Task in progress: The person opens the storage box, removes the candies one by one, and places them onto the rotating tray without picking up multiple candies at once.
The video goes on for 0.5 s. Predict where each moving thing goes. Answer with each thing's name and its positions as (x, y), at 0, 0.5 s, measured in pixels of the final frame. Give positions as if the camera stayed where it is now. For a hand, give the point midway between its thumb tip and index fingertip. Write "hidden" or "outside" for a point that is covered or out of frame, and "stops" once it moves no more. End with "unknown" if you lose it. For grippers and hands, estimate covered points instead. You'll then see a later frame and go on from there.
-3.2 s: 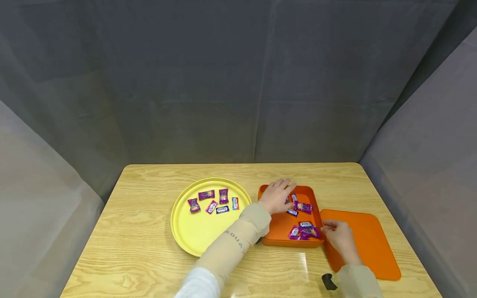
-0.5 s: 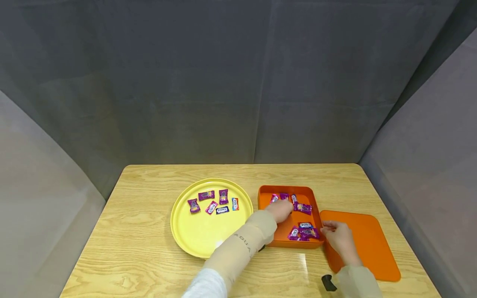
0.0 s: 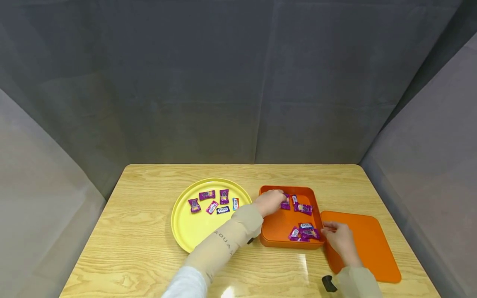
left hand: (288, 202) (276, 195)

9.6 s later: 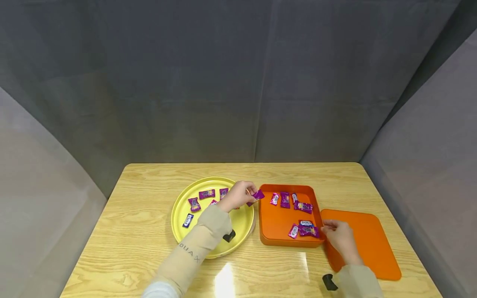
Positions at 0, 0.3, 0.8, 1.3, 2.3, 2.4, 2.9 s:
large purple wrapped candy: (256, 197) (245, 205) (235, 216) (235, 217) (234, 217) (234, 217) hidden
left hand: (263, 196) (253, 203) (244, 213) (243, 215) (252, 195) (255, 192) (275, 189)

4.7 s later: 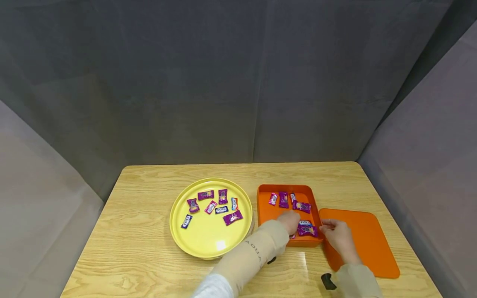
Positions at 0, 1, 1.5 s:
small pink-and-white wrapped candy: (292, 235) (288, 232) (287, 215)
left hand: (301, 225) (298, 221) (294, 211)

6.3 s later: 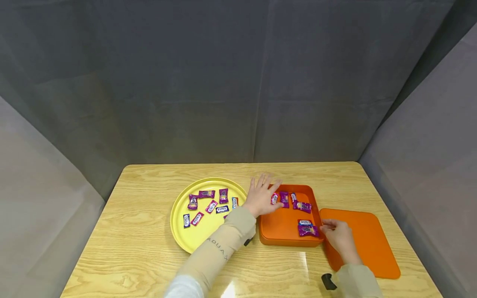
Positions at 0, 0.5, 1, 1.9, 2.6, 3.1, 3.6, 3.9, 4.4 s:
large purple wrapped candy: (309, 230) (309, 230) (309, 230) (314, 232) (312, 233) (310, 228) (310, 221) (303, 214) (278, 211)
left hand: (288, 191) (307, 207) (314, 224) (315, 230) (312, 231) (311, 227) (313, 220) (307, 213) (282, 210)

